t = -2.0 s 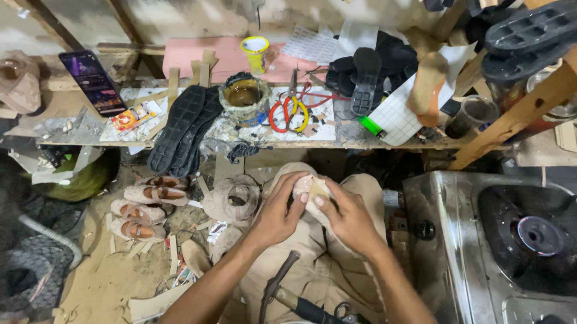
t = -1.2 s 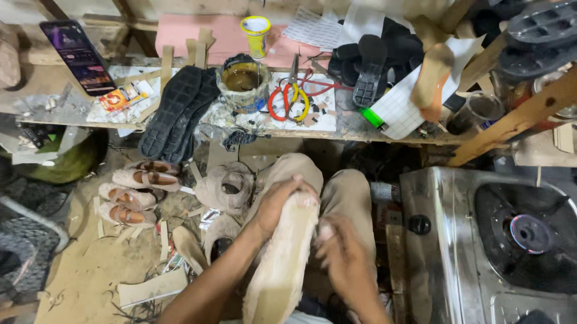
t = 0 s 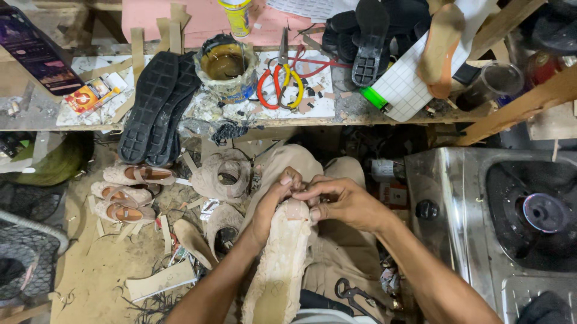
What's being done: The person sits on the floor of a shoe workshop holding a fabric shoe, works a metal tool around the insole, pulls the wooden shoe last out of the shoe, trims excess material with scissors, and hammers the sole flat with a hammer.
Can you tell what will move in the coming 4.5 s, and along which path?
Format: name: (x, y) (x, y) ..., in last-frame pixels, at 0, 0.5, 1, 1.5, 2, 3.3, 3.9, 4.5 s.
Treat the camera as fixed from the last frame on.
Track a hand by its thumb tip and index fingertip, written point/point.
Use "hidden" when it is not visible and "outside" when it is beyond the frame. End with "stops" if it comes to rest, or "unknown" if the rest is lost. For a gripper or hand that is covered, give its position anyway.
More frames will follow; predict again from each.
beige fabric shoe on a wooden last: (280, 263) (284, 265) (284, 258) (286, 263) (288, 260) (288, 253) (316, 169) (353, 193)
hammer: (316, 302) (316, 302) (316, 302) (316, 302) (316, 302) (316, 302) (316, 302) (287, 286)
left hand: (287, 179)/(296, 189) (298, 180)/(301, 191) (290, 182)/(299, 189) (298, 181)/(307, 189) (297, 173)/(304, 183) (291, 162)/(300, 170) (297, 141)/(307, 132) (321, 211)/(323, 169)
right hand: (310, 220)/(294, 198) (315, 211)/(307, 203) (308, 216)/(299, 203) (319, 217)/(306, 203) (315, 216)/(305, 199) (310, 204)/(304, 185) (316, 182)/(325, 151) (301, 282)/(310, 255)

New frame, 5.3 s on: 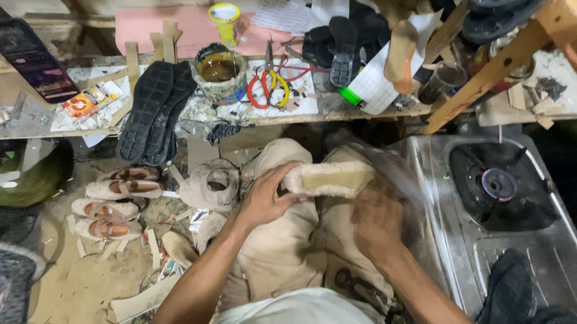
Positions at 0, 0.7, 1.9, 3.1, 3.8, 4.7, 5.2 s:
beige fabric shoe on a wooden last: (328, 180) (337, 180) (339, 182) (322, 168) (304, 204) (324, 131) (342, 101)
hammer: (388, 176) (338, 205) (379, 193) (270, 252) stops
left hand: (304, 200)/(298, 162) (298, 195)/(294, 159) (331, 198)/(334, 164) (299, 140)/(329, 140) (299, 165)/(318, 172) (301, 113)/(347, 125) (312, 86)/(368, 96)
right hand: (368, 183)/(367, 165) (351, 203)/(349, 196) (372, 218)/(368, 208) (310, 212)/(346, 137) (303, 191)/(305, 183) (344, 204)/(372, 131) (383, 175)/(388, 133)

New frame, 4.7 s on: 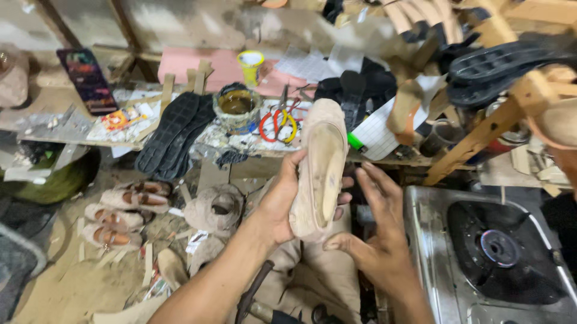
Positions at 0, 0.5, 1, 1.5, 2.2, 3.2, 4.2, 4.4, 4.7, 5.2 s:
beige fabric shoe on a wooden last: (319, 171) (338, 146) (335, 165) (284, 172) (268, 175) (266, 175) (311, 197) (318, 216) (317, 261) (314, 257)
black metal pincers: (323, 316) (323, 316) hidden hidden (370, 283) (296, 192) (311, 128) stops
tan cardboard strip: (168, 91) (168, 91) (168, 91) (168, 91) (168, 91) (168, 91) (168, 91) (168, 91) (168, 91) (164, 71)
left hand: (300, 152)/(341, 168) (312, 130)/(362, 144) (291, 145)/(323, 129) (281, 113)/(307, 133) (257, 125)/(285, 133) (265, 140)/(277, 134) (283, 219)/(279, 181) (283, 217)/(279, 183) (198, 117)/(201, 115) (161, 86)/(151, 85)
right hand: (325, 241)/(356, 176) (366, 219)/(376, 180) (360, 229)/(362, 206) (336, 273)/(338, 281) (345, 273)/(354, 272) (306, 203)/(305, 187) (361, 189)/(348, 184) (368, 222)/(363, 218) (357, 234)/(354, 231) (353, 224)/(352, 217)

